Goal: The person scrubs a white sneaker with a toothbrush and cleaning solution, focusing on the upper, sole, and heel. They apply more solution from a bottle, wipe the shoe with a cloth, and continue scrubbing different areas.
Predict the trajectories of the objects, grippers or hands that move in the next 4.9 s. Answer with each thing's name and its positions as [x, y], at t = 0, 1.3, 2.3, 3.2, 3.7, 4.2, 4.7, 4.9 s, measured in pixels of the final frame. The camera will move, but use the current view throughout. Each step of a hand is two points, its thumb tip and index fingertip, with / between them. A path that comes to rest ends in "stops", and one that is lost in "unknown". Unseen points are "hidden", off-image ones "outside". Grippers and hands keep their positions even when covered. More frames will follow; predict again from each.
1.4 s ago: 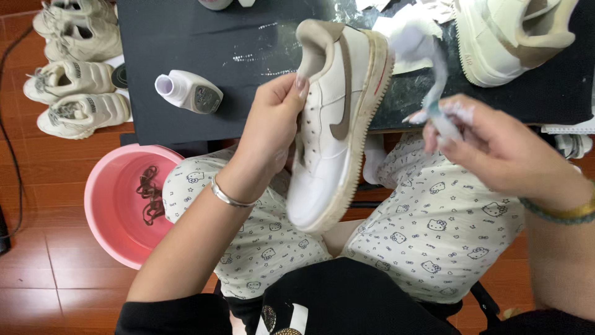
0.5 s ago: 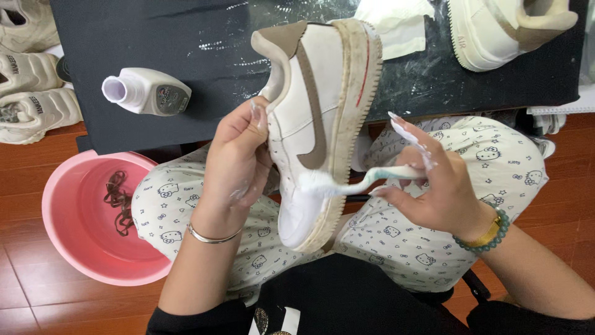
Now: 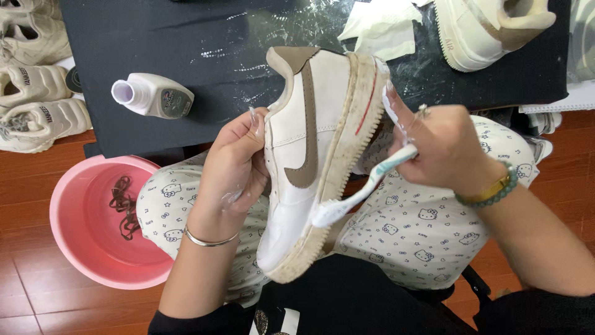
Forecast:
white sneaker with brown swoosh: [314, 158] [310, 127] [309, 148] [307, 136] [317, 143] [317, 142] [317, 140] [316, 132]
white and teal toothbrush: [374, 177] [420, 134] [427, 223] [406, 147] [368, 156] [395, 118] [364, 155] [360, 157]
left hand: [262, 116]/[278, 120] [244, 108]/[264, 122] [235, 102]/[253, 117] [251, 85]/[278, 101] [266, 98]/[292, 106] [280, 107]/[294, 126] [281, 109]/[297, 128] [283, 102]/[293, 125]
right hand: [382, 144]/[384, 90] [414, 220]/[359, 214] [391, 187]/[371, 146] [419, 171]/[411, 160] [382, 154]/[390, 162] [405, 145]/[419, 155] [384, 158]/[396, 162] [378, 158]/[389, 160]

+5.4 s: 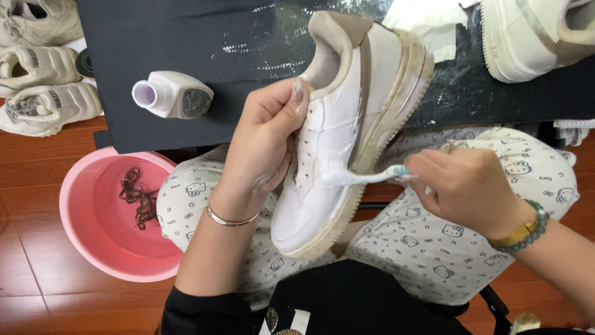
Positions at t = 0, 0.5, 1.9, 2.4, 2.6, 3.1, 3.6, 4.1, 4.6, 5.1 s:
white sneaker with brown swoosh: [346, 135] [341, 114] [345, 134] [343, 141] [347, 134] [341, 113] [319, 93] [328, 101] [337, 99] [341, 91]
white and teal toothbrush: [381, 176] [384, 158] [382, 183] [374, 177] [379, 160] [358, 173] [384, 108] [394, 70] [379, 113] [374, 103]
left hand: [304, 87]/[320, 109] [295, 83]/[315, 97] [288, 93]/[300, 110] [294, 92]/[307, 107] [299, 96]/[319, 102] [297, 81]/[317, 98] [302, 34]/[303, 65] [337, 39]/[335, 69] [341, 33]/[349, 65] [321, 23]/[348, 62]
right hand: [406, 175]/[422, 176] [406, 161]/[422, 173] [407, 177]/[418, 187] [407, 173]/[414, 180] [401, 163]/[415, 176] [388, 173]/[400, 177] [405, 115]/[414, 125] [413, 79]/[431, 80] [405, 108]/[425, 103] [403, 95]/[415, 94]

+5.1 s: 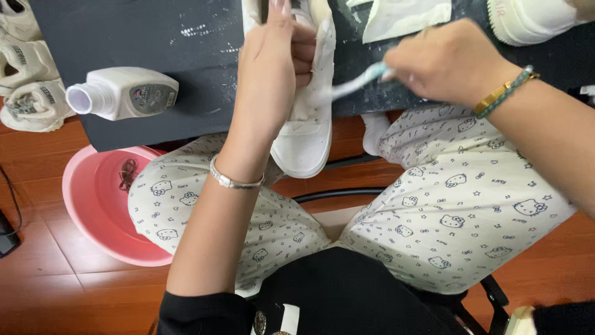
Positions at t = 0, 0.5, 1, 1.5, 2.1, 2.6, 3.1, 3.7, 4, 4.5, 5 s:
white sneaker with brown swoosh: [312, 79] [294, 63] [280, 60] [277, 48] [323, 71] [303, 95] [311, 112] [319, 131] [305, 125] [292, 124] [295, 125]
white and teal toothbrush: [361, 82] [348, 76] [406, 30] outside [411, 48] [354, 96] [350, 110] [365, 113] [351, 153] [361, 146] [411, 114]
left hand: [275, 4]/[320, 42] [147, 63]/[234, 24] [353, 85]/[324, 13] [335, 1]/[331, 9] [248, 74]/[270, 78] [237, 93]/[256, 99] [248, 111]/[267, 117] [258, 129]/[276, 136] [232, 120]/[249, 133] [222, 124]/[234, 131] [227, 134]/[242, 139]
right hand: [394, 71]/[407, 68] [379, 76]/[391, 69] [410, 60]/[408, 76] [453, 18]/[440, 46] [431, 78]/[434, 89] [375, 125]/[384, 134] [369, 129]/[380, 136] [386, 145]/[396, 155] [375, 164]/[383, 170] [382, 158]/[388, 165] [426, 154]/[429, 169]

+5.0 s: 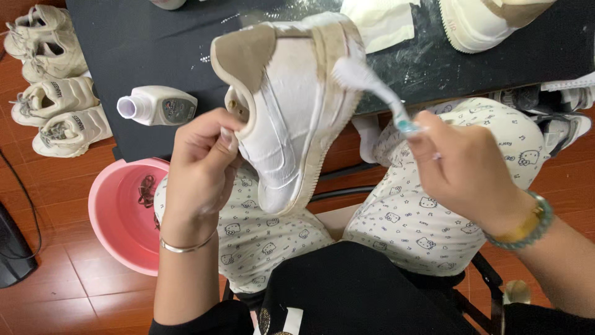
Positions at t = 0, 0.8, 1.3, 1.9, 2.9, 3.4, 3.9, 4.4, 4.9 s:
white sneaker with brown swoosh: [290, 110] [327, 129] [325, 132] [327, 131] [305, 135] [275, 114] [264, 106] [255, 108] [270, 130]
white and teal toothbrush: [392, 104] [386, 108] [374, 137] [372, 147] [369, 121] [359, 152] [355, 153] [376, 126] [374, 128]
left hand: [235, 126]/[248, 130] [277, 151]/[290, 151] [279, 162]/[289, 163] [279, 161]/[290, 161] [256, 146]/[271, 149] [214, 128]/[223, 129] [206, 112]/[213, 115] [196, 102]/[208, 104] [212, 125]/[218, 127]
right hand: [408, 137]/[415, 153] [405, 130]/[410, 114] [403, 154]/[401, 129] [395, 173]/[401, 154] [383, 156]/[386, 137] [377, 169]/[398, 150] [378, 160]/[376, 144] [407, 147]/[383, 108] [402, 121]/[422, 112]

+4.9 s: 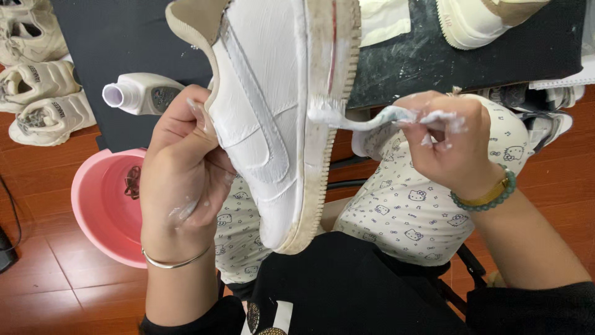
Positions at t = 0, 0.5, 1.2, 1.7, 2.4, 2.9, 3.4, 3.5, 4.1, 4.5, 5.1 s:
white sneaker with brown swoosh: [279, 112] [261, 110] [246, 56] [218, 108] stops
white and teal toothbrush: [374, 121] [354, 165] [424, 129] [433, 131] [304, 119] [310, 143] [335, 156] [346, 155] [342, 172] [355, 170] [365, 180]
white bottle of shoe cleaner: [142, 94] [142, 94] [142, 94] [142, 94] [214, 107] [253, 173] [245, 181] [229, 181] [226, 212] [235, 195] [217, 198]
left hand: [212, 108]/[219, 109] [209, 101]/[219, 107] [226, 16]/[231, 17] [210, 95]/[146, 99] [215, 115]/[206, 85] [265, 196]/[255, 155] [247, 197]/[238, 163] [232, 190]/[220, 157] [234, 225]/[230, 187] [227, 201]/[229, 166] [217, 190]/[216, 162]
right hand: [403, 115]/[423, 106] [390, 169]/[396, 168] [430, 144]/[432, 145] [437, 145]/[453, 134] [343, 137]/[339, 105] [336, 151]/[349, 142] [383, 154]/[385, 136] [400, 164]/[411, 142] [390, 193]/[400, 174] [399, 183]/[408, 171] [411, 194]/[417, 184]

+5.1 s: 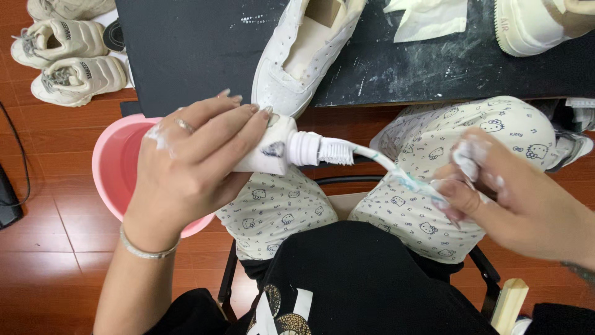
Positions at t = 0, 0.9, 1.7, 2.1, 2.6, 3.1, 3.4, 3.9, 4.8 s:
white sneaker with brown swoosh: [305, 45] [305, 45] [318, 33] [304, 43] [349, 66] [358, 68] [342, 82] [350, 127] [330, 126]
white and teal toothbrush: [395, 170] [432, 135] [452, 143] [461, 144] [416, 131] [388, 176] [389, 166] [396, 181] [392, 154]
white bottle of shoe cleaner: [270, 146] [186, 44] [183, 29] stops
left hand: [257, 148]/[265, 116] [199, 58]/[171, 32] outside [330, 5]/[334, 8] outside outside/[322, 13] outside/[316, 7] [311, 60]/[317, 95] [288, 63]/[312, 94]
right hand: [444, 190]/[450, 180] [464, 158]/[484, 160] [476, 170]/[490, 171] [481, 170]/[498, 171] [436, 147]/[436, 140] [420, 168]/[422, 164] [421, 159]/[423, 152] [430, 168]/[439, 167] [420, 148]/[424, 148]

